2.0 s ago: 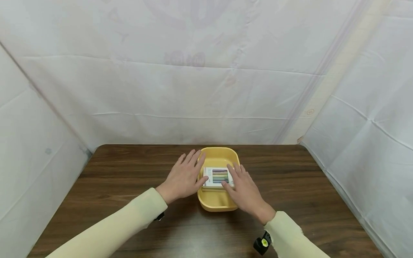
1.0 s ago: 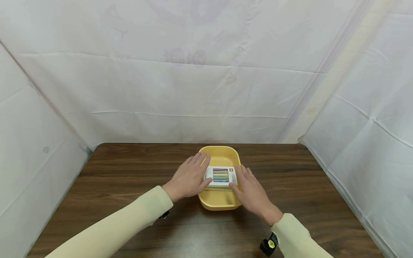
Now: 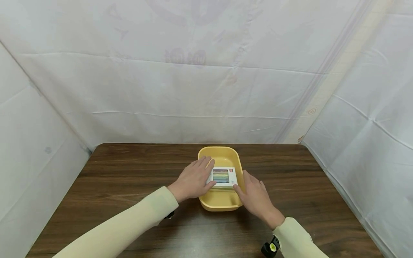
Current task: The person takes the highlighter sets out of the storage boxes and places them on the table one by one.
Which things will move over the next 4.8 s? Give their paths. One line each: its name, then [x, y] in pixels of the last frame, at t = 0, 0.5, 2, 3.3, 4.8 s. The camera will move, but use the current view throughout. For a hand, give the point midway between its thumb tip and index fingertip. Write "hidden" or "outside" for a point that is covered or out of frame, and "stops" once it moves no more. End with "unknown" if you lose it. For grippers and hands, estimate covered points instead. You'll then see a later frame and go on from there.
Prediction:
left hand: [209, 172] [210, 173] [212, 175] [216, 179] [219, 179]
right hand: [235, 178] [236, 180] [237, 188] [237, 191] [240, 191]

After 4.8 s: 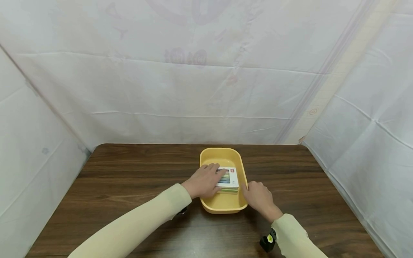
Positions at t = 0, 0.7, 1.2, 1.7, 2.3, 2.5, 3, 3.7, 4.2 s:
white highlighter box with red logo: [221, 177] [222, 176] [221, 177] [217, 177] [211, 176] [208, 176] [207, 175] [202, 174] [197, 174]
left hand: [219, 179] [219, 179] [218, 179] [214, 179] [208, 178] [206, 178] [203, 177] [198, 176] [194, 176]

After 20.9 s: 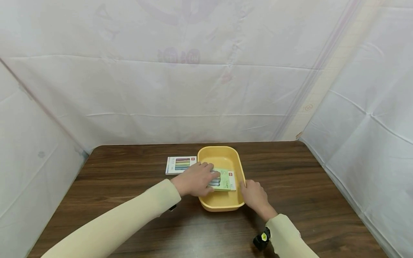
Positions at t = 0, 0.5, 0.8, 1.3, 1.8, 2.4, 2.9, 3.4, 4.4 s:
green panda highlighter box: hidden [210, 179] [209, 178] [206, 178] [203, 178] [199, 178] [195, 179] [192, 180] [179, 184]

